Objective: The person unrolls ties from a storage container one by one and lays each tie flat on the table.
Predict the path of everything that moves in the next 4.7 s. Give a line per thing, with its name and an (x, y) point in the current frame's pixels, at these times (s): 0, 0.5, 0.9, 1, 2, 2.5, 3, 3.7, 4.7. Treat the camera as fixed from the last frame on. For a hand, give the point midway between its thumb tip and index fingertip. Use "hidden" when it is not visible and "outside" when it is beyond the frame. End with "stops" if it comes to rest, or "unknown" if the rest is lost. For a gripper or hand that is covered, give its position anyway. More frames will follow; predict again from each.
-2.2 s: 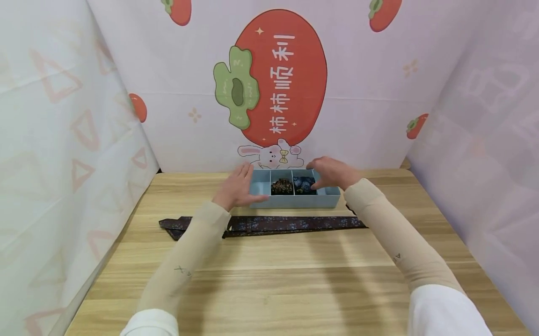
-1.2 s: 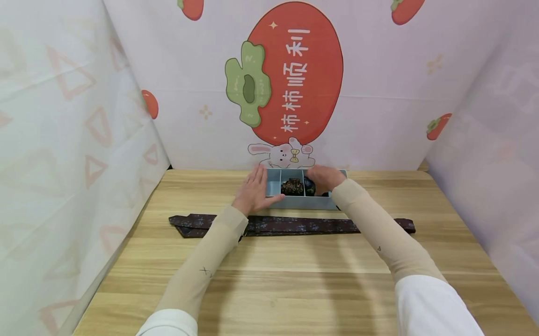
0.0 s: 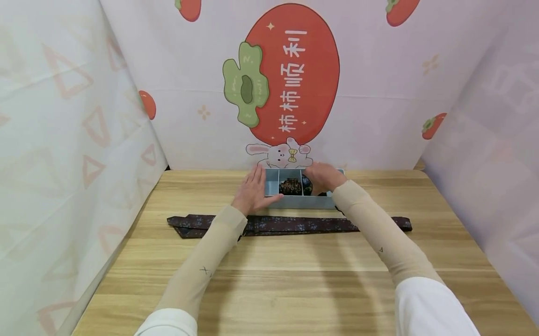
navy tie with blue and yellow floral pattern: (307, 186) (310, 181) (312, 174) (312, 171) (300, 229) (296, 255) (302, 261) (309, 260) (306, 262)
right hand: (311, 190) (310, 179) (309, 166) (308, 164) (309, 227) (306, 247) (313, 261) (334, 252) (306, 255)

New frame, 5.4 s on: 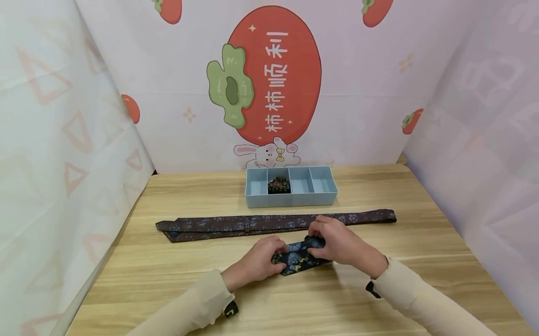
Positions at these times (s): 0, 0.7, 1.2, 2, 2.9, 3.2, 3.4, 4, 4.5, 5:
navy tie with blue and yellow floral pattern: (300, 256) (299, 253) (296, 253) (292, 254) (287, 256) (288, 256) (288, 255) (285, 254) (281, 255) (279, 255)
left hand: (288, 261) (273, 259) (269, 259) (265, 260) (252, 263) (248, 262) (247, 262) (242, 262) (237, 262) (234, 262)
right hand: (310, 247) (332, 243) (321, 242) (315, 245) (325, 246) (337, 246) (340, 245) (324, 243) (317, 247) (324, 246)

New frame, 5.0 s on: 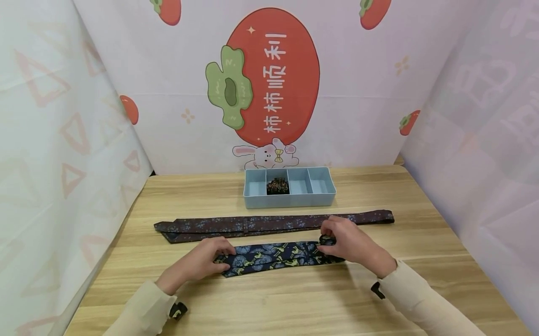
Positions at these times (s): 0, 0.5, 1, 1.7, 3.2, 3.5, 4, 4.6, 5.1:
navy tie with blue and yellow floral pattern: (278, 256) (280, 256) (278, 255) (275, 256) (271, 256) (270, 254) (270, 254) (266, 253) (266, 254)
left hand: (233, 262) (230, 264) (221, 264) (217, 264) (205, 265) (202, 265) (201, 265) (197, 266) (194, 265)
right hand: (323, 246) (334, 243) (346, 244) (326, 245) (348, 241) (355, 242) (344, 238) (334, 241) (340, 238)

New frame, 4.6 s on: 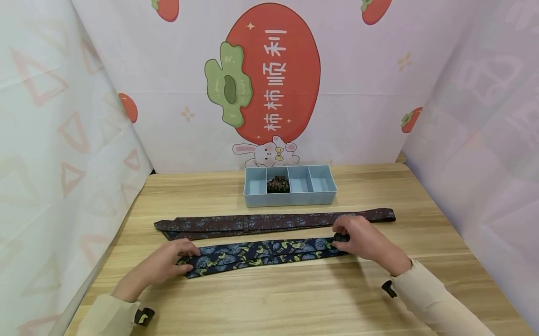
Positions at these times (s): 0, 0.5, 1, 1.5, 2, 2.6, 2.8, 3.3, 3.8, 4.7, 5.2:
left hand: (196, 264) (193, 264) (188, 265) (183, 266) (182, 266) (176, 266) (172, 266) (165, 266) stops
right hand: (334, 240) (340, 238) (353, 236) (360, 236) (344, 236) (353, 237) (359, 237) (368, 236) (350, 236) (379, 235) (382, 233)

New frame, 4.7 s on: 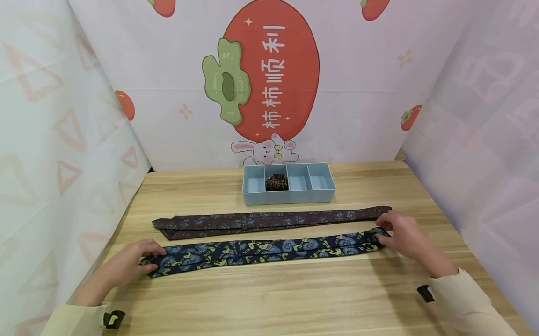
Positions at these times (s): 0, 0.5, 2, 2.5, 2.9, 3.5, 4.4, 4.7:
left hand: (161, 265) (161, 265) (164, 259) (173, 240) (208, 199) (254, 177) (259, 179) unknown
right hand: (378, 234) (380, 232) (399, 232) (386, 209) (339, 188) (285, 176) (276, 183) (276, 184)

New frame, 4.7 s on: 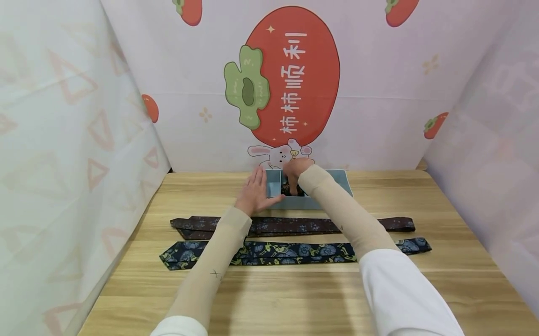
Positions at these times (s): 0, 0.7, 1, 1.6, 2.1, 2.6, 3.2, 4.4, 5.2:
black tie with gold-brown pattern: (288, 187) (289, 184) (292, 180) (305, 183) (320, 208) (323, 242) (311, 272) (318, 280) (322, 283)
right hand: (292, 188) (290, 186) (292, 180) (307, 183) (327, 209) (334, 241) (318, 275) (327, 280) (329, 283)

